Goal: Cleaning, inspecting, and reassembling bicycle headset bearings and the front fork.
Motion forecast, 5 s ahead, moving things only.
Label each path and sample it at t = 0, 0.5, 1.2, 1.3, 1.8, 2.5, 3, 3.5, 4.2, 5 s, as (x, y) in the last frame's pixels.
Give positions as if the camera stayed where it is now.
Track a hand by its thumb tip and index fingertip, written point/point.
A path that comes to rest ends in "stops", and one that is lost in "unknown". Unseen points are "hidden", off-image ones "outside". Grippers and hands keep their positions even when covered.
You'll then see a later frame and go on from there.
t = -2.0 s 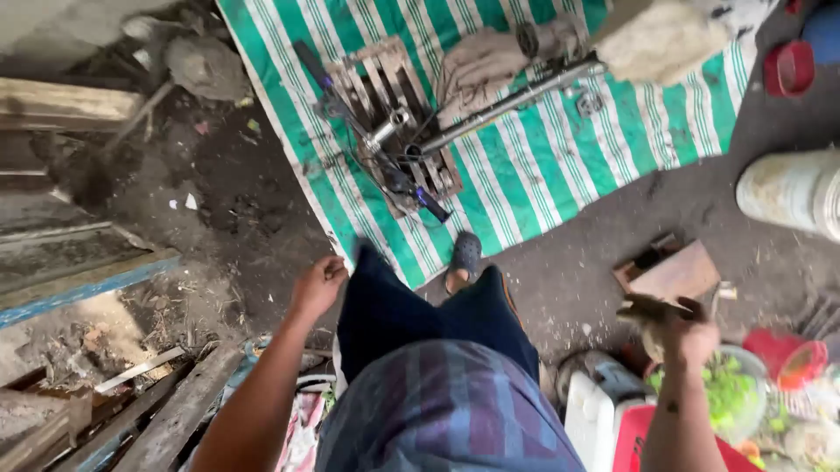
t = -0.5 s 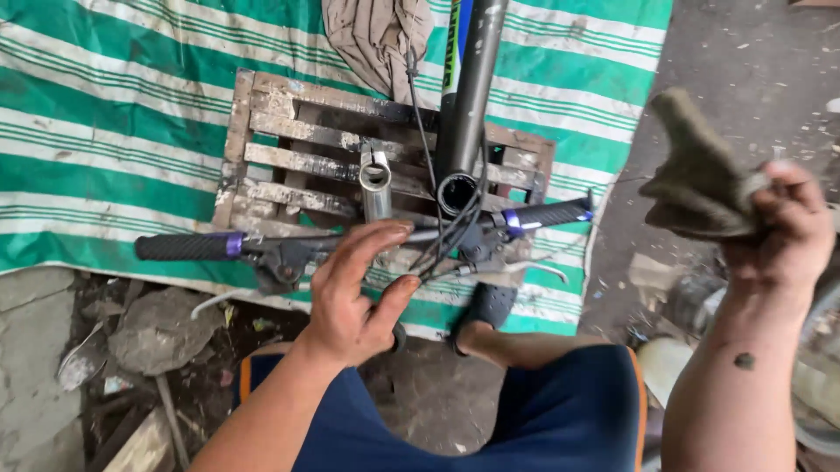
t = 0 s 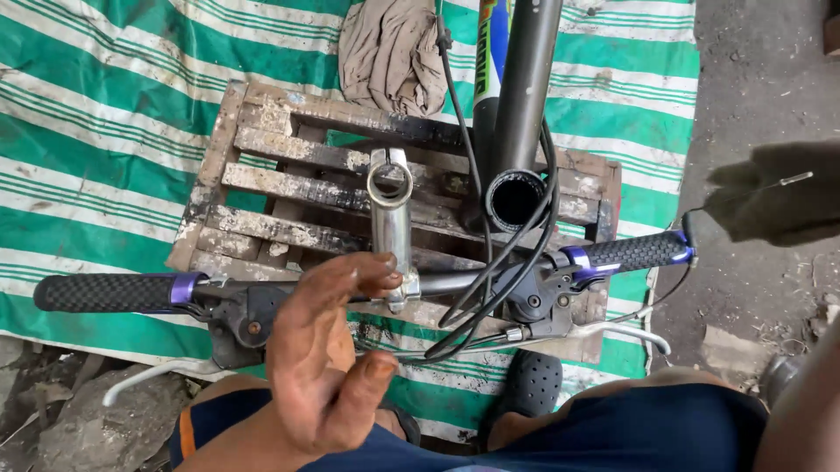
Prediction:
brown rag: hidden hidden (768, 230) (773, 232) (693, 281) (690, 240) stops
left hand: (382, 360)/(353, 279) (487, 390)/(450, 318) (525, 388)/(518, 342) (523, 386)/(518, 343) (531, 394)/(543, 361) (544, 411)/(552, 362) (548, 405)/(556, 364) (549, 406)/(552, 363) (542, 380)/(550, 362) (542, 380)/(551, 362)

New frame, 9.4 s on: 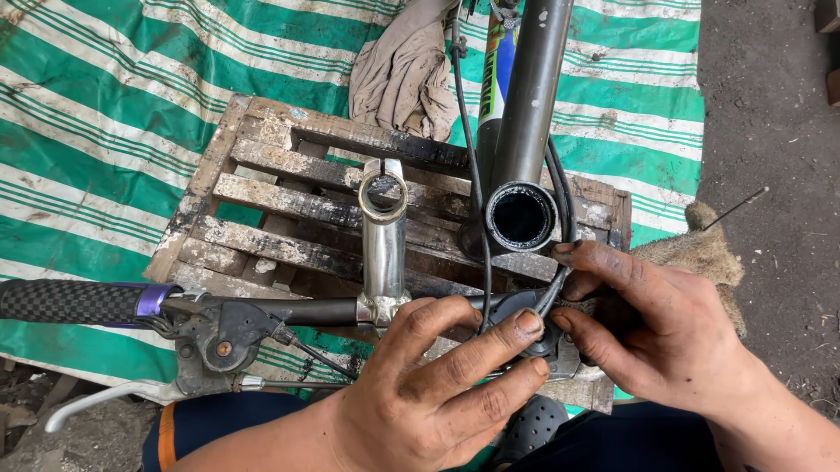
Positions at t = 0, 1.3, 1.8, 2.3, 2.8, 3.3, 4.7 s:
left hand: (519, 386)/(537, 367) (521, 387)/(539, 369) (513, 377)/(536, 367) (510, 377)/(528, 371) (518, 389)/(539, 373) (531, 394)/(546, 366) (539, 431)/(547, 373)
right hand: (564, 314)/(564, 256) (568, 314)/(569, 253) (584, 311)/(588, 252) (593, 312)/(603, 261) (600, 312)/(610, 264) (590, 310)/(597, 263) (556, 384)/(540, 355)

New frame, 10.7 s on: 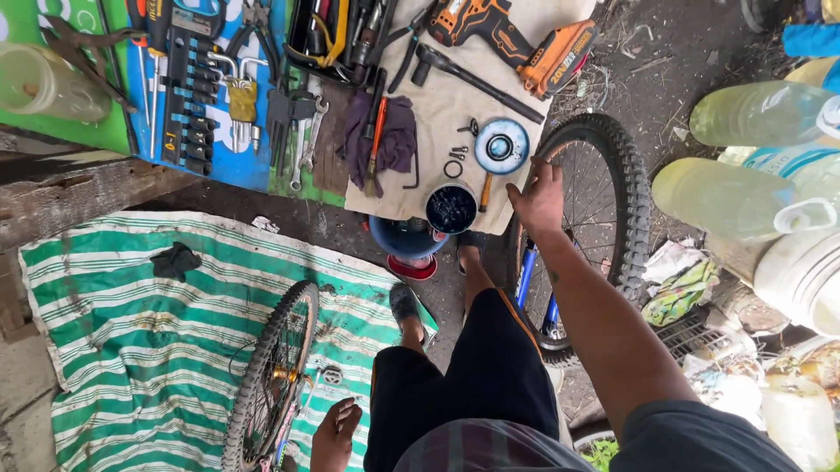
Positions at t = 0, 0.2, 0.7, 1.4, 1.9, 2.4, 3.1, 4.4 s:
black headset cup: (500, 147) (500, 147) (500, 147) (499, 146) (499, 146) (500, 175) outside outside
left hand: (357, 405)/(353, 398) (358, 406)/(356, 397) (360, 415)/(357, 408) (363, 424)/(359, 416) (361, 428)/(357, 422) (353, 408)/(355, 399) outside outside
right hand: (509, 185)/(532, 156) (505, 170)/(527, 142) (498, 168)/(520, 136) (488, 164)/(514, 129) (485, 161)/(510, 129) (492, 201)/(506, 162) outside outside

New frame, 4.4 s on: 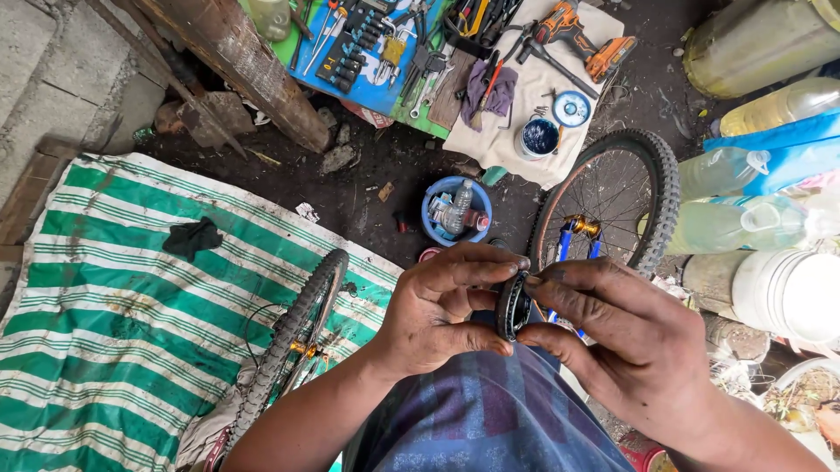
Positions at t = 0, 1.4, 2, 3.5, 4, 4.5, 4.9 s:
black headset cup: (511, 307) (519, 314) (525, 304) (533, 312) (526, 313) stops
caged ball bearing ring: hidden hidden (531, 304) (541, 310) (551, 307) (568, 297) (569, 311)
left hand: (505, 350)/(508, 272) (506, 347)/(524, 280) (505, 338)/(525, 270) (513, 343)/(534, 273) (507, 343)/(531, 273) (495, 333)/(531, 274) (498, 325)/(534, 271)
right hand: (529, 344)/(536, 295) (549, 355)/(535, 305) (538, 345)/(545, 290) (550, 348)/(549, 324) (571, 331)/(566, 319) (600, 313)/(588, 298) (607, 315)/(588, 314)

